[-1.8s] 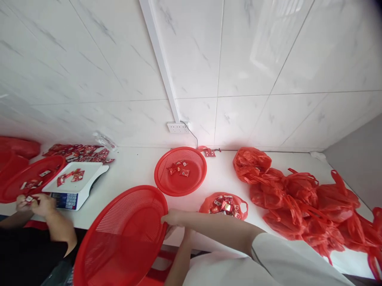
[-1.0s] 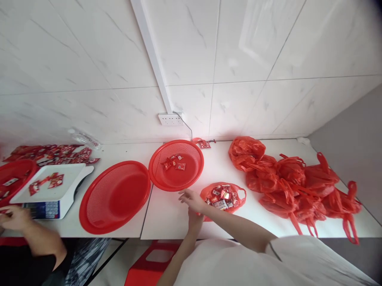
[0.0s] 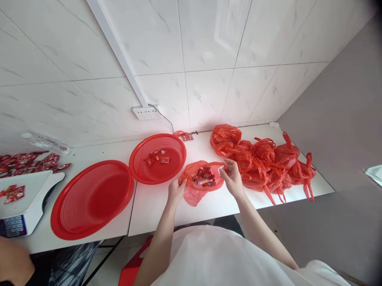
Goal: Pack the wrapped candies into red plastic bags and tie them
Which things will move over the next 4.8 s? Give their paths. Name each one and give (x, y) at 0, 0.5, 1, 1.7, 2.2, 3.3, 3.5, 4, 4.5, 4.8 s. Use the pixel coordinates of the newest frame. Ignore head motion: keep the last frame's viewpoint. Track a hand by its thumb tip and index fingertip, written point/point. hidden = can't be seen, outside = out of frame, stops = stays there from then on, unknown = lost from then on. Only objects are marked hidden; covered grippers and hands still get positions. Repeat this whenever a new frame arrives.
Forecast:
red plastic bag of candies: (202, 179) (205, 181) (206, 179) (202, 185) (204, 187) (203, 183) (204, 192) (204, 191) (205, 186) (205, 188)
right hand: (221, 169)/(223, 160) (210, 174)/(209, 177) (210, 178)/(209, 166) (213, 179)/(217, 181) (222, 174)/(223, 176) (211, 187)/(209, 191) (205, 189)/(200, 190) unknown

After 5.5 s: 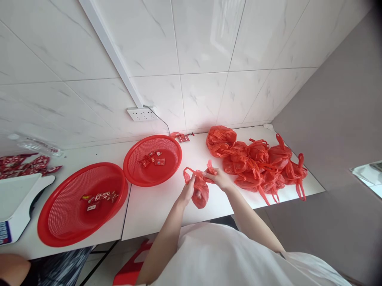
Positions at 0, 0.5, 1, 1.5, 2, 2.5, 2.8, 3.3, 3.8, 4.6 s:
left hand: (195, 174)/(198, 192) (189, 174)/(200, 178) (198, 182)/(199, 188) (200, 180)/(206, 187) (196, 176)/(198, 183) (203, 187)/(202, 190) (194, 186)/(195, 187) (199, 186)/(200, 184) (202, 184)/(198, 183) (200, 182)/(196, 179)
right hand: (202, 174)/(206, 177) (208, 170)/(210, 176) (208, 186)/(208, 186) (208, 178)/(209, 179) (211, 181)/(209, 181) (204, 187)/(198, 174) (202, 191)/(197, 175) (205, 181)/(203, 181) (205, 182)/(205, 182) (203, 184)/(201, 182)

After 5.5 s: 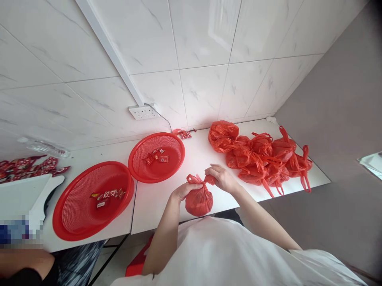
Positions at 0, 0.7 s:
red plastic bag of candies: (199, 199) (201, 179)
left hand: (201, 184)/(202, 187) (193, 171)/(201, 171)

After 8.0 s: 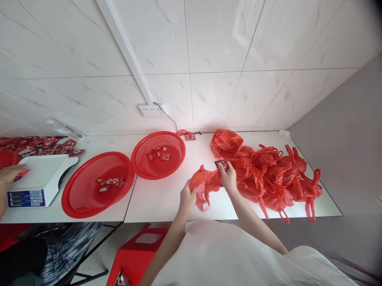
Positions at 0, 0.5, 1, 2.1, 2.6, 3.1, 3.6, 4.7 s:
red plastic mesh basket: (158, 156) (158, 156) (158, 156) (158, 156) (158, 156) (158, 156) (159, 156) (187, 159)
red plastic bag: (206, 184) (200, 195) (193, 182) (200, 189) (199, 186) (198, 185) (185, 185) (168, 202)
dark red wrapped candy: (221, 164) (229, 169) hidden (198, 191) (198, 191) (198, 191) (198, 191) hidden
left hand: (198, 186)/(197, 178) (187, 183)/(187, 192) (179, 192)/(177, 187) (196, 188)/(194, 185) (192, 199)/(198, 182) (195, 184)/(194, 180) (168, 173)/(167, 171) (185, 192)/(183, 187)
right hand: (220, 163)/(219, 162) (224, 168)/(223, 168) (202, 180)/(204, 175) (220, 184)/(217, 183) (215, 191)/(202, 178) (213, 190)/(203, 177) (199, 192)/(196, 192) (186, 177)/(186, 172)

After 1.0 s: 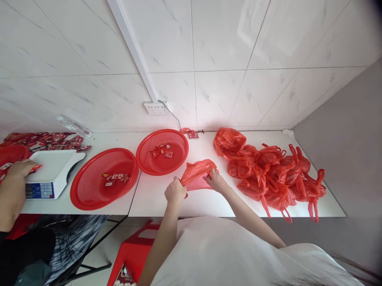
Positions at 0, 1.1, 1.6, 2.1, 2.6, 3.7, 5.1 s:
red plastic mesh basket: (162, 152) (162, 152) (162, 152) (162, 152) (162, 152) (190, 155) (149, 162)
red plastic bag: (198, 175) (203, 183) (202, 180) (201, 180) (189, 179) (175, 189) (175, 189)
left hand: (182, 187)/(180, 182) (198, 185)/(196, 181) (194, 195)/(201, 179) (197, 181)/(196, 176) (171, 169)/(170, 167) (188, 187)/(186, 182) (161, 191)/(158, 188)
right hand: (205, 177)/(206, 171) (222, 181)/(219, 180) (217, 188)/(205, 175) (215, 187)/(205, 175) (201, 188)/(198, 188) (188, 173)/(188, 168) unknown

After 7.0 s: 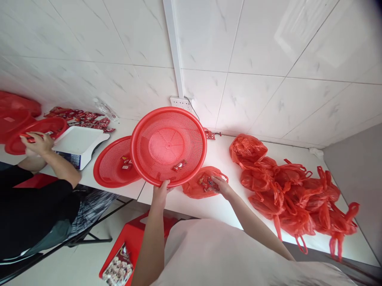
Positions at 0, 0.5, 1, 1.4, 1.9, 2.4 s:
red plastic mesh basket: (169, 147) (177, 149) (205, 160) (194, 157) (178, 157) (212, 151)
few red wrapped candies: (179, 165) (182, 168) (196, 184) (210, 177) (210, 186) hidden
left hand: (169, 179)/(166, 173) (173, 181)/(170, 174) (187, 186)/(187, 182) (183, 186)/(181, 183) (177, 184)/(175, 181) (151, 178)/(159, 179)
right hand: (211, 176)/(209, 176) (212, 178)/(213, 171) (193, 185)/(191, 181) (208, 170)/(208, 178) (212, 174)/(214, 169) (222, 175)/(223, 174)

